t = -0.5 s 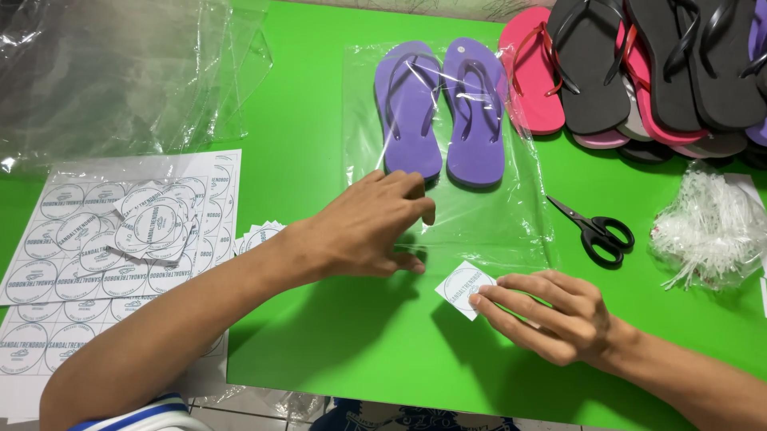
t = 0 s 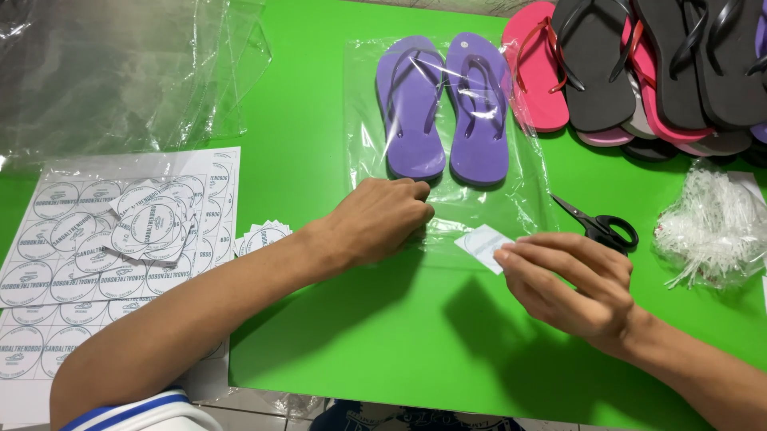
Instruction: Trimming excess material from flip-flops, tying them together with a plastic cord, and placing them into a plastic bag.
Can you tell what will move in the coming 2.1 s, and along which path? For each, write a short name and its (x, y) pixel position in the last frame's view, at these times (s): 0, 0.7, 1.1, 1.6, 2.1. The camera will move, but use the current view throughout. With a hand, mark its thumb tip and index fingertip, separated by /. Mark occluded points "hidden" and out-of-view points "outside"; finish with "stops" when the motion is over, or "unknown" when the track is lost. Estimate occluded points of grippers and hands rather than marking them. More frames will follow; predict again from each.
small white printed paper label: (485, 248) (466, 262) (473, 257) (495, 167) (478, 167)
clear plastic bag: (445, 151) (447, 153) (449, 157) (448, 166) (443, 163)
left hand: (409, 218)/(405, 223) (432, 222)/(425, 223) (461, 189)/(452, 190) (482, 179)/(481, 183) (456, 285)/(455, 194)
right hand: (505, 257)/(500, 256) (493, 268)/(476, 266) (498, 262)/(482, 256) (498, 199)/(493, 200) (490, 247)/(491, 238)

